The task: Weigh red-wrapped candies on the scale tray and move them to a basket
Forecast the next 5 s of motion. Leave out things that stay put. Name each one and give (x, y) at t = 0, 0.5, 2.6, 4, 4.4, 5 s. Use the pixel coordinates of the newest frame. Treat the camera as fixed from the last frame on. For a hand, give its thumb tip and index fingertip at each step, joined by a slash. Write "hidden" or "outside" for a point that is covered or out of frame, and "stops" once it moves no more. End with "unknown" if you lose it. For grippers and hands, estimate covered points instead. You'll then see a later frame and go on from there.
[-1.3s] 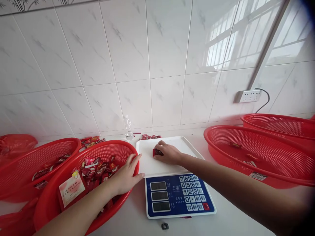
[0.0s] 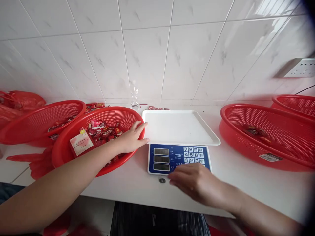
left hand: (149, 139)/(147, 122) (131, 120)/(131, 114) (127, 134)/(127, 128) (123, 124)/(124, 120) (147, 112)/(146, 105) (172, 110)/(169, 107)

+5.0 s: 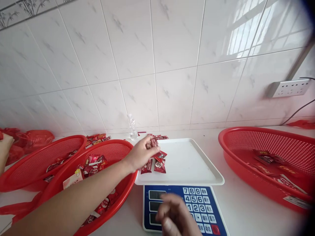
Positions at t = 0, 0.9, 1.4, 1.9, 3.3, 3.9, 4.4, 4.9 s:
large dark red packet with gold lettering: hidden (185, 201) (163, 206) (170, 206) (170, 213) (104, 172) (101, 176) (100, 176)
left hand: (161, 148)/(159, 143) (192, 201)/(199, 206) (183, 171)/(182, 170) (164, 172)/(160, 151) (171, 227)/(172, 209) (102, 175)/(104, 162) (101, 182)/(100, 164) (100, 183)/(98, 166)
right hand: (175, 208)/(163, 186) (188, 181)/(165, 177) (181, 180)/(158, 183) (185, 184)/(162, 183) (176, 194)/(156, 181) (154, 187)/(148, 175) (148, 184)/(141, 177) (161, 161)/(155, 158)

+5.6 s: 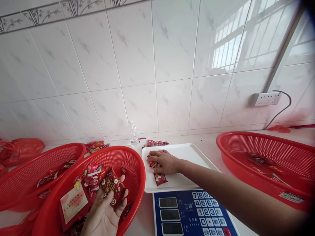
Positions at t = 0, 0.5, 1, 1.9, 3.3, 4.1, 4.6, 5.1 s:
handful of red-wrapped candies: (155, 164) (157, 164) (160, 163) (158, 167) (158, 172) (170, 150) (232, 138) (244, 164)
large dark red packet with gold lettering: (113, 187) (115, 186) (122, 190) (124, 192) (125, 193) (123, 195) (125, 195) (126, 196)
left hand: (115, 191)/(110, 176) (116, 189)/(111, 174) (125, 189)/(119, 177) (125, 194)/(115, 179) (128, 194)/(122, 178) (123, 194)/(115, 181) unknown
right hand: (151, 173)/(146, 160) (157, 178)/(149, 164) (164, 157)/(162, 153) (155, 173)/(152, 167) (152, 186)/(148, 169) (158, 137)/(162, 143) (215, 124)/(223, 131) (212, 141)/(212, 136)

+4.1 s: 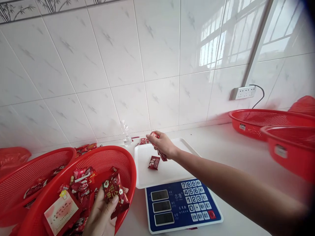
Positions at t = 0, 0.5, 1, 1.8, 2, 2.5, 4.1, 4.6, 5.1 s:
handful of red-wrapped candies: (158, 146) (212, 129) (222, 151) stops
large dark red packet with gold lettering: (115, 193) (116, 194) (117, 194) (119, 194) (118, 194) (112, 180) (125, 189) (125, 189) (123, 187)
small dark red candy packet: (154, 163) (154, 163) (154, 163) (206, 136) hidden hidden hidden hidden hidden
right hand: (146, 134)/(151, 140) (197, 118)/(205, 124) (198, 134)/(198, 129) (203, 135)/(198, 132) (217, 142)/(215, 137) (162, 179)/(157, 170) (163, 182)/(161, 173) stops

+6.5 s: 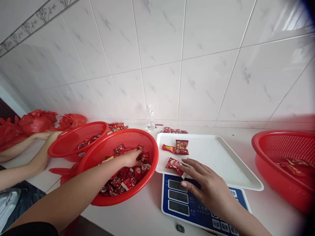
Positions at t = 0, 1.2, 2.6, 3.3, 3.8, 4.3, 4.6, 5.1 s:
red candy with white print: hidden hidden (145, 132) (165, 154) stops
left hand: (142, 165)/(145, 154) (163, 144)/(162, 139) (148, 137)/(146, 133) (169, 147)/(172, 142) (182, 167)/(179, 142) (169, 141)/(167, 133) (162, 145)/(171, 141) (166, 147)/(174, 137)
right hand: (183, 180)/(177, 165) (184, 177)/(178, 164) (186, 171)/(182, 164) (186, 172)/(182, 163) (189, 169)/(185, 162) (188, 169)/(184, 158) stops

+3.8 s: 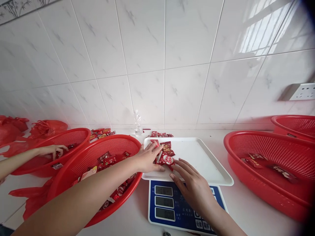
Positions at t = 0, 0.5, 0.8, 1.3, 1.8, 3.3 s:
left hand: (167, 171)/(164, 147) (155, 147)/(153, 139) (149, 150)/(157, 146) (152, 152)/(159, 142) (177, 153)/(173, 144) (148, 211)/(153, 212)

